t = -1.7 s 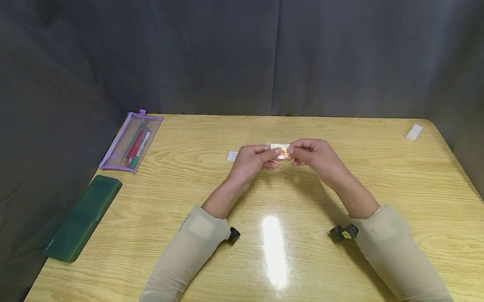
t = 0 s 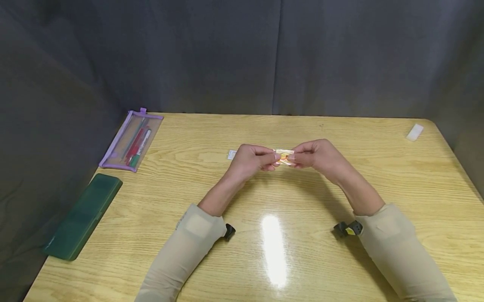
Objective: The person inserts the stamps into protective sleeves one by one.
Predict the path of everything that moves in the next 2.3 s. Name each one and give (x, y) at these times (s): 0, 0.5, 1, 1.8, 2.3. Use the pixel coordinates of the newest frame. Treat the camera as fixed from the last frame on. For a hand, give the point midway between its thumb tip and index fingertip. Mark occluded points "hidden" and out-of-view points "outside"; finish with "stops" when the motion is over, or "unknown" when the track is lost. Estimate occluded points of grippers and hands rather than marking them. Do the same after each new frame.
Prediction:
orange stamp in a clear sleeve: (284, 157) (286, 153) (297, 150) (316, 150) (318, 153)
left hand: (278, 155) (280, 152) (287, 149) (304, 148) (307, 151)
right hand: (288, 157) (294, 150) (301, 148) (320, 147) (321, 149)

